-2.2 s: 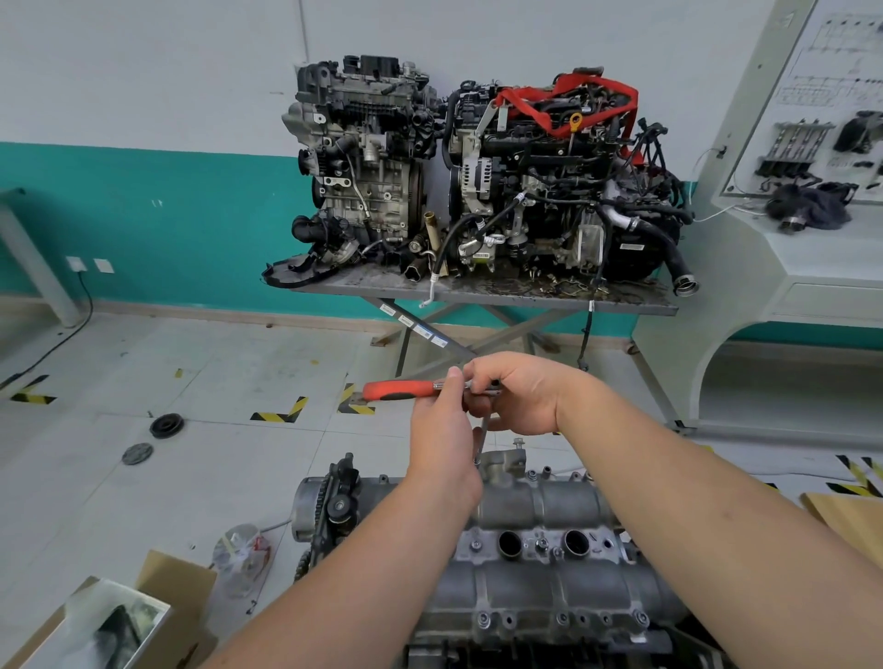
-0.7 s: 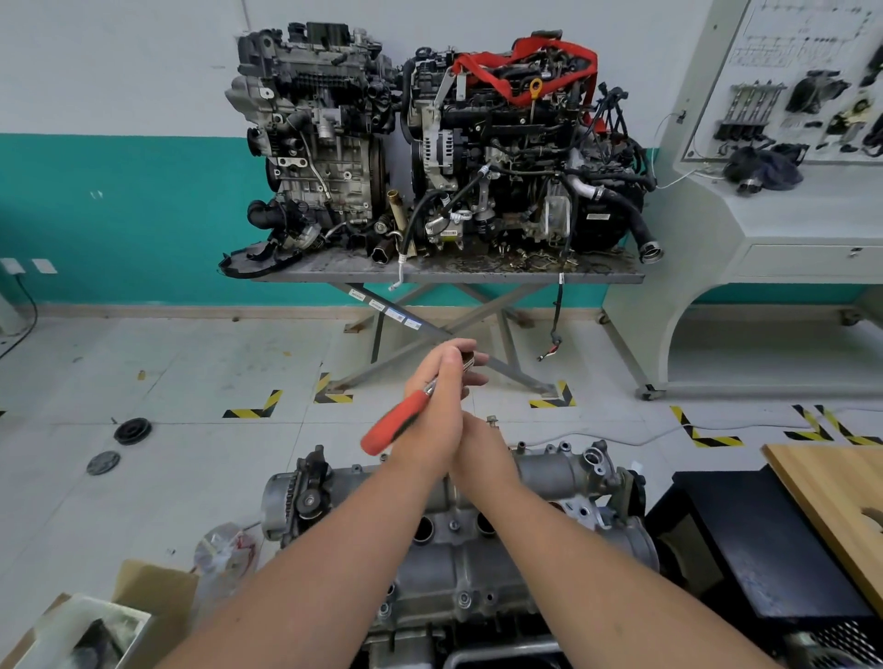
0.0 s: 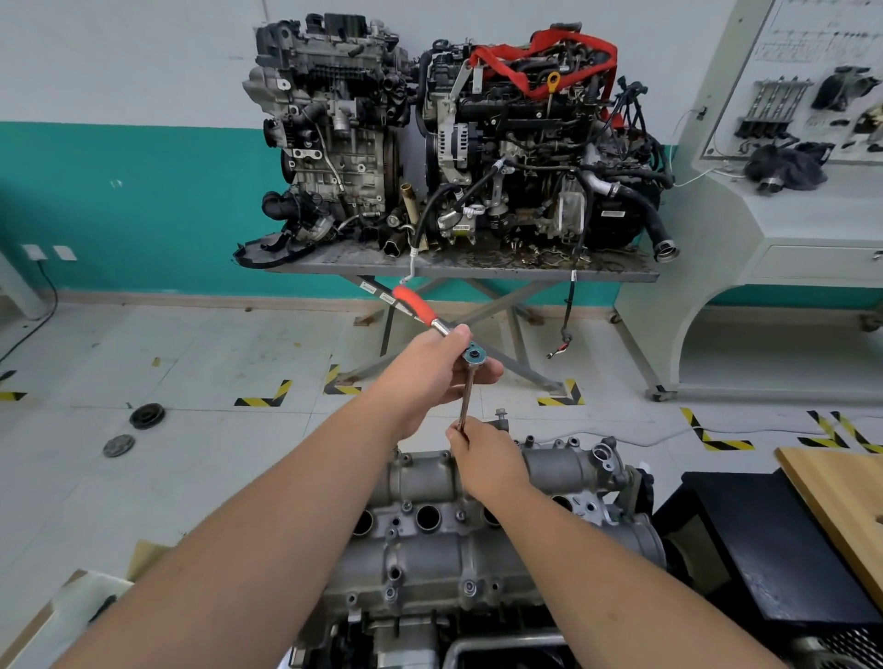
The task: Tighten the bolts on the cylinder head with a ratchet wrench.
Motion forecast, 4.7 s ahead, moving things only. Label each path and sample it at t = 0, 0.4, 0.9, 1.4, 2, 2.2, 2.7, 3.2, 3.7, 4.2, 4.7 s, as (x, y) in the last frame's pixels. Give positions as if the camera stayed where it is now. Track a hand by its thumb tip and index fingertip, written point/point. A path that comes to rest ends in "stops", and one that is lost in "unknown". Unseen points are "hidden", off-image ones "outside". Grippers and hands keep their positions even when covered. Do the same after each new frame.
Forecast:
red-handled ratchet wrench with extension bar: (435, 321) (524, 342) (462, 393) (407, 354) (443, 318) (485, 322) (514, 397) (431, 391) (432, 326) (530, 360) (447, 395)
left hand: (461, 328)/(479, 349) (503, 348)/(485, 370) (498, 353)/(489, 336) (445, 322)/(477, 335) (470, 328)/(478, 353) (481, 341)/(482, 364) (503, 371)/(479, 377) (463, 344)/(493, 334) (459, 322)/(474, 347) (503, 362)/(481, 371) (468, 343)/(483, 320)
right hand: (452, 426)/(454, 435) (453, 428)/(459, 445) (455, 426)/(453, 436) (454, 426)/(466, 451) (450, 428)/(454, 444) (449, 430)/(452, 446) (458, 431)/(459, 442) (462, 433)/(462, 451) (450, 430)/(458, 452) (454, 428)/(462, 451) (465, 431)/(461, 441)

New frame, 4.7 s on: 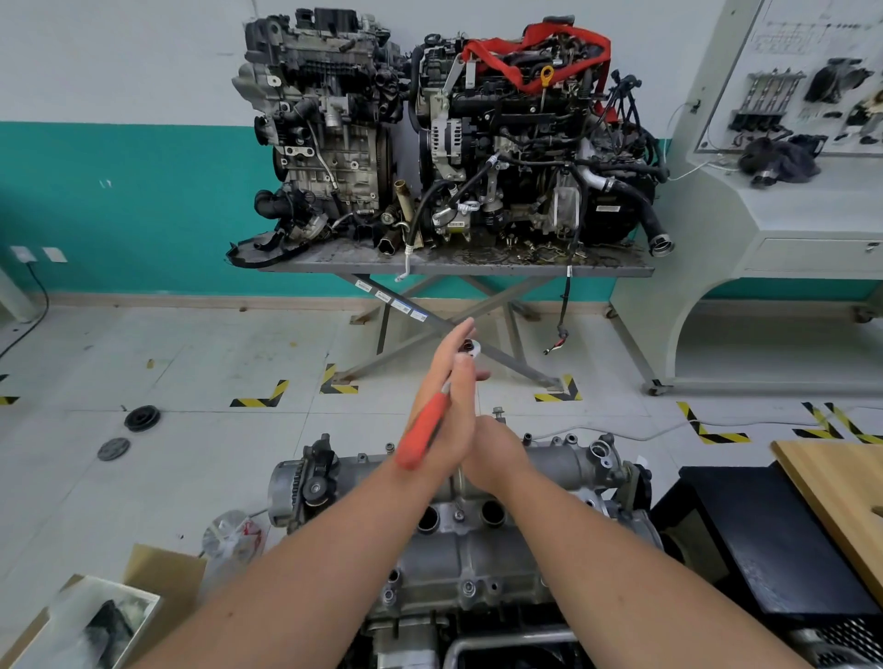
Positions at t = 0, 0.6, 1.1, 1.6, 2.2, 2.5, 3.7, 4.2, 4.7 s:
red-handled ratchet wrench with extension bar: (443, 395) (423, 327) (520, 346) (472, 415) (407, 361) (431, 322) (408, 385) (396, 338) (454, 315)
left hand: (463, 341)/(478, 318) (461, 321)/(478, 366) (507, 351)/(483, 369) (505, 389)/(493, 347) (454, 340)/(479, 363) (459, 326)/(473, 351) (441, 337)/(468, 321) (439, 322)/(463, 348) (468, 327)/(470, 355)
right hand: (463, 430)/(459, 440) (447, 428)/(460, 454) (447, 431)/(453, 450) (460, 431)/(453, 431) (448, 429)/(465, 453) stops

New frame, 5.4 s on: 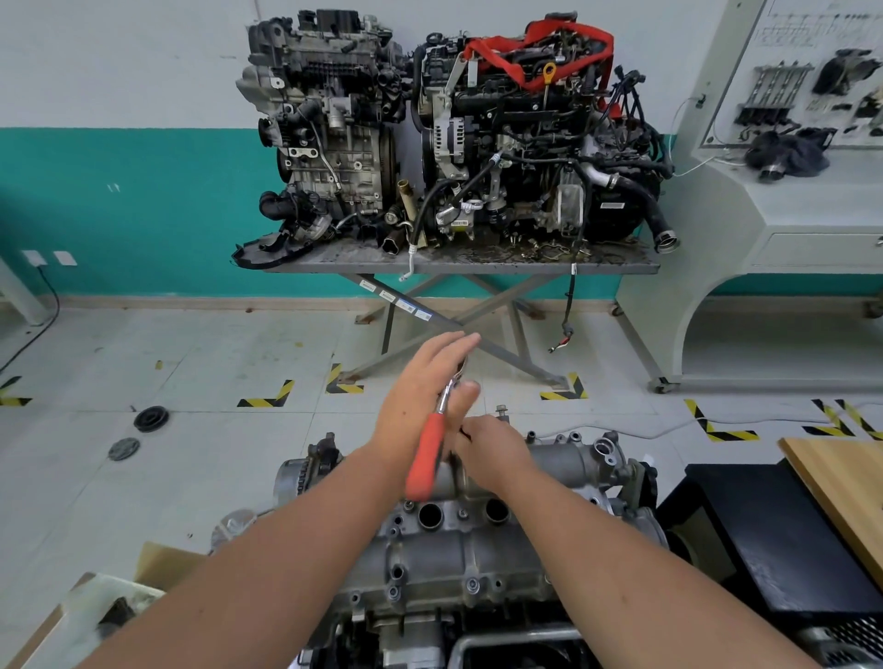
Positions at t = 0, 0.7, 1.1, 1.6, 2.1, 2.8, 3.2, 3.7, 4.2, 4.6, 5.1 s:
red-handled ratchet wrench with extension bar: (439, 414) (408, 340) (439, 319) (525, 380) (444, 406) (431, 323) (441, 317) (530, 359) (445, 412) (410, 345) (452, 315)
left hand: (481, 378)/(489, 344) (452, 334)/(469, 362) (465, 338)/(471, 353) (505, 369)/(482, 365) (478, 359)/(487, 324) (461, 322)/(476, 340) (464, 331)/(477, 352) (509, 362)/(480, 370) (482, 366)/(482, 334) (447, 331)/(489, 359) (463, 331)/(476, 354)

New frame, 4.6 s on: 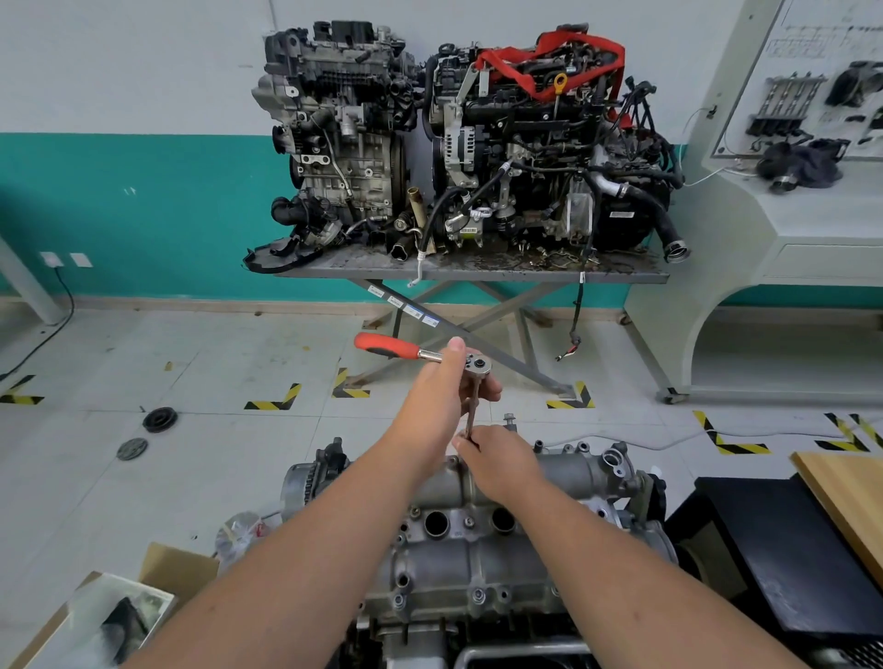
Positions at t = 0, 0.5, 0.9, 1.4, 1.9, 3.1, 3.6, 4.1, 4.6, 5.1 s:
red-handled ratchet wrench with extension bar: (419, 352) (462, 322) (534, 359) (528, 409) (423, 393) (539, 385) (444, 420) (420, 345) (523, 342) (463, 424)
left hand: (457, 338)/(498, 367) (472, 339)/(485, 361) (519, 361)/(491, 369) (523, 380)/(491, 396) (460, 352)/(496, 343) (512, 373)/(493, 379) (472, 373)/(497, 352) (455, 341)/(483, 379) (502, 347)/(488, 361) (496, 377)/(505, 375)
right hand: (459, 436)/(474, 464) (455, 436)/(461, 457) (457, 437)/(473, 463) (476, 426)/(459, 429) (471, 443)/(473, 457) (459, 438)/(468, 458) (469, 439)/(472, 460) (457, 437)/(471, 463) (459, 439)/(475, 463) (472, 437)/(465, 455)

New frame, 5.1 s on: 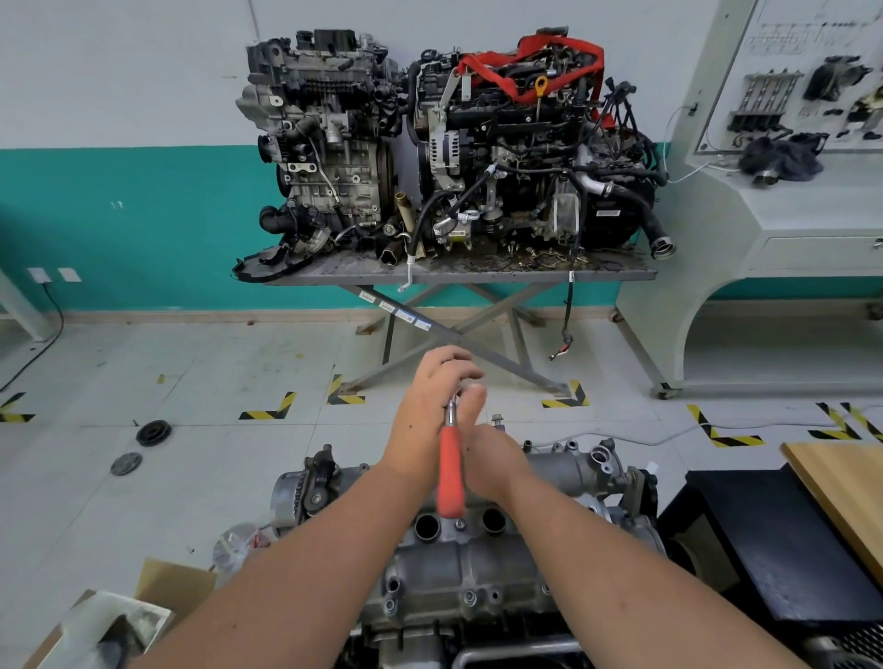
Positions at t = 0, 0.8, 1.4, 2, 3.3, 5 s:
red-handled ratchet wrench with extension bar: (450, 426) (446, 329) (498, 417) (388, 381) (487, 424) (446, 425)
left hand: (477, 378)/(488, 377) (463, 335)/(470, 360) (506, 394)/(470, 393) (426, 349)/(471, 364) (515, 400)/(494, 371) (470, 378)/(486, 353)
right hand: (460, 439)/(454, 458) (444, 439)/(460, 463) (451, 443)/(444, 451) (450, 440)/(463, 463) (463, 434)/(460, 441) (454, 439)/(455, 461)

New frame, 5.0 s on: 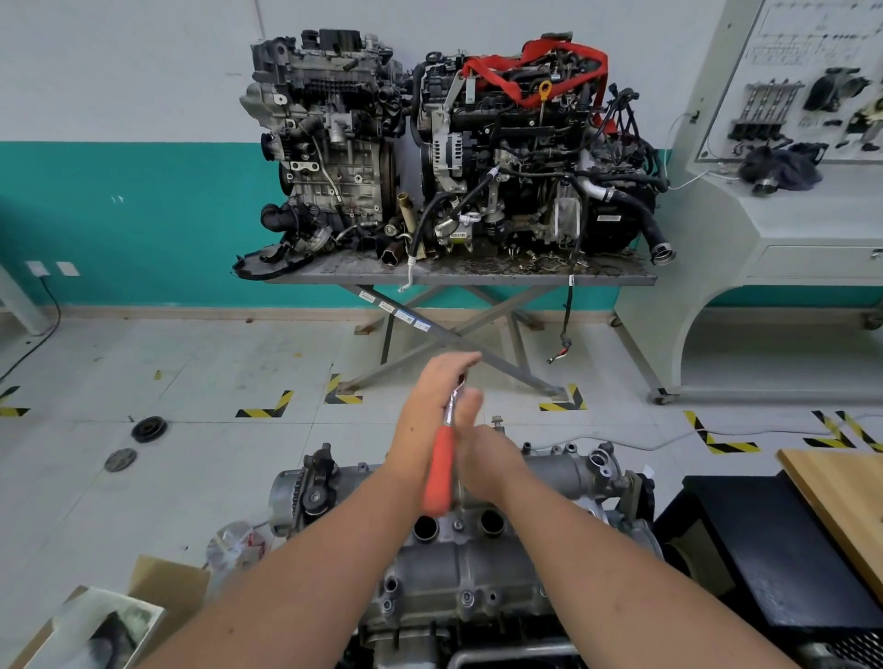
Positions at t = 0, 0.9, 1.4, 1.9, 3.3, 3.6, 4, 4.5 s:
red-handled ratchet wrench with extension bar: (447, 426) (454, 327) (522, 388) (421, 407) (483, 428) (424, 405) (409, 355) (454, 328)
left hand: (473, 379)/(489, 354) (458, 352)/(470, 363) (509, 388)/(478, 387) (454, 355)/(477, 334) (515, 393)/(485, 392) (449, 359)/(482, 351) (452, 346)/(472, 367) (469, 345)/(471, 360)

